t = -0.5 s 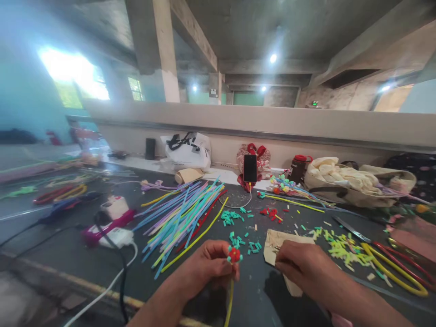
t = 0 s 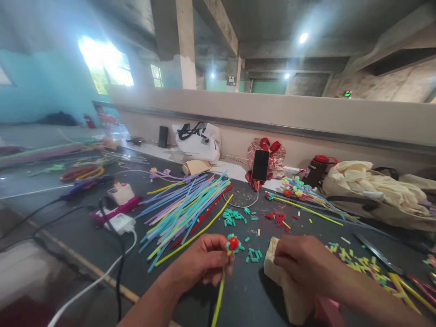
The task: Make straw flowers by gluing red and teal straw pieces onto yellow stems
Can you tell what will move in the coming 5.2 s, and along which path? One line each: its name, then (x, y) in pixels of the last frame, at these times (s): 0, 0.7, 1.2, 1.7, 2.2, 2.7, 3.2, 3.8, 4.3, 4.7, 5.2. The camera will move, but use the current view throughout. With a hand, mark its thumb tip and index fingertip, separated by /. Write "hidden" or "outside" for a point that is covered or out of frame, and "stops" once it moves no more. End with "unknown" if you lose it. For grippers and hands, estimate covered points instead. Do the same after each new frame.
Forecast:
yellow straw stem with red and teal flower head: (223, 280) (222, 274) (222, 271) (222, 271) (220, 270) (222, 272) (221, 270) (221, 267) (220, 267) (213, 270) (212, 267)
left hand: (231, 258)/(229, 262) (226, 277)/(228, 289) (226, 276)/(227, 291) (223, 274)/(226, 290) (233, 266)/(228, 270) (233, 268)/(228, 275) (232, 261)/(228, 271) (230, 260)/(227, 272) (230, 259)/(227, 271) (225, 252)/(224, 263) (223, 246)/(223, 257)
right hand: (276, 258)/(279, 267) (231, 298)/(215, 244) (226, 293)/(210, 259) (223, 278)/(219, 266) (232, 279)/(225, 237) (228, 266)/(223, 252) (235, 255)/(228, 233) (232, 261)/(229, 245) (230, 258)/(228, 246) (251, 246)/(247, 233) (257, 228)/(268, 247)

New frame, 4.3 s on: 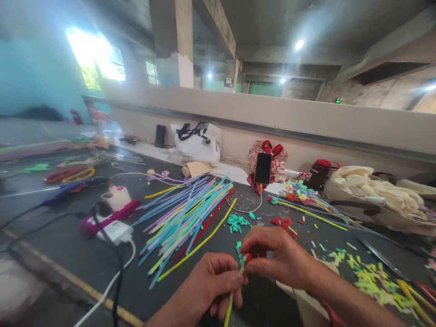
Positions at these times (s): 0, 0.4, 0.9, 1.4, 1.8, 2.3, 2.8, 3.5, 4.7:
yellow straw stem with red and teal flower head: (236, 283) (228, 287) (226, 283) (222, 275) (223, 273) (223, 273) (224, 276) (231, 307) (234, 314)
left hand: (245, 274)/(242, 287) (240, 265)/(238, 278) (237, 259)/(237, 270) (232, 252)/(229, 265) (232, 252)/(229, 267) (234, 253)/(231, 266) (233, 253)/(232, 266) (238, 261)/(236, 275) (243, 279)/(237, 282)
right hand: (246, 273)/(243, 258) (269, 259)/(263, 243) (271, 237)/(283, 259) (268, 221)/(263, 226) (259, 223)/(253, 223) (259, 227)/(253, 228) (262, 230)/(257, 230) (250, 272)/(243, 276) (245, 276)/(246, 285)

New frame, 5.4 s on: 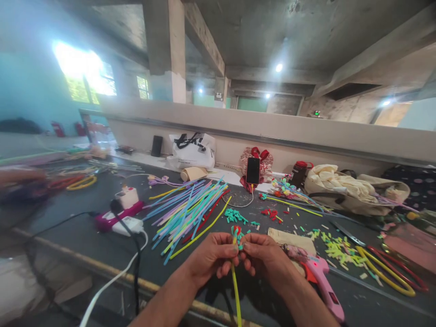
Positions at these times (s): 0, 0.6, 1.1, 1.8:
left hand: (240, 250)/(236, 255) (237, 238)/(234, 249) (233, 237)/(230, 243) (234, 239)/(229, 237)
right hand: (242, 246)/(240, 251) (247, 234)/(249, 244) (233, 267)/(233, 281) (296, 278)/(294, 276)

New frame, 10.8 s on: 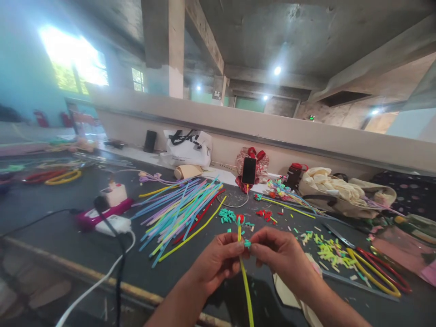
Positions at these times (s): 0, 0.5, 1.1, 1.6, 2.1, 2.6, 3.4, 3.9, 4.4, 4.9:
yellow straw stem with red and teal flower head: (243, 268) (243, 267) (235, 275) (236, 282) (231, 286) (216, 285) (213, 285) (219, 284) (230, 261) (227, 256)
left hand: (246, 246)/(243, 249) (247, 246)/(243, 250) (249, 252)/(251, 262) (250, 261)/(254, 275) (251, 263)/(253, 275) (251, 261)/(253, 278) (250, 261)/(253, 277) (251, 260)/(255, 275) (239, 230)/(243, 232) (234, 226)/(240, 226)
right hand: (250, 247)/(249, 251) (252, 249)/(249, 251) (275, 232)/(275, 234) (273, 242)/(272, 248) (268, 244)/(270, 250) (267, 246)/(266, 252) (266, 248)/(267, 257) (270, 238)/(258, 235) (249, 241)/(248, 240) (229, 239)/(233, 247)

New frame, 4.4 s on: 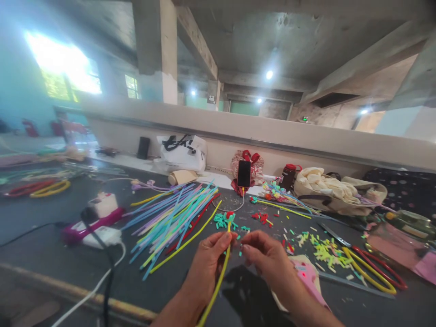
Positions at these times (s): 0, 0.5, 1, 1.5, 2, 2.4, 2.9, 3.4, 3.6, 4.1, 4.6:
yellow straw stem with red and teal flower head: (223, 269) (221, 264) (233, 273) (234, 283) (234, 282) (233, 282) (233, 283) (235, 276) (236, 277) (241, 292) (238, 295)
left hand: (232, 235)/(237, 238) (228, 232)/(234, 231) (234, 242)/(235, 244) (237, 247)/(234, 248) (240, 250)/(237, 250) (241, 249)/(239, 251) (241, 248)/(238, 253) (236, 246)/(235, 247) (234, 251)/(235, 255) (249, 273)/(246, 280) (251, 278)/(250, 283)
right hand: (243, 247)/(243, 246) (222, 246)/(226, 254) (233, 261)/(237, 268) (245, 239)/(242, 237) (246, 239)/(244, 243) (246, 239)/(244, 245) (246, 244)/(244, 249) (251, 247)/(243, 242) (255, 255)/(249, 246) (242, 280)/(241, 254) (244, 290)/(244, 252)

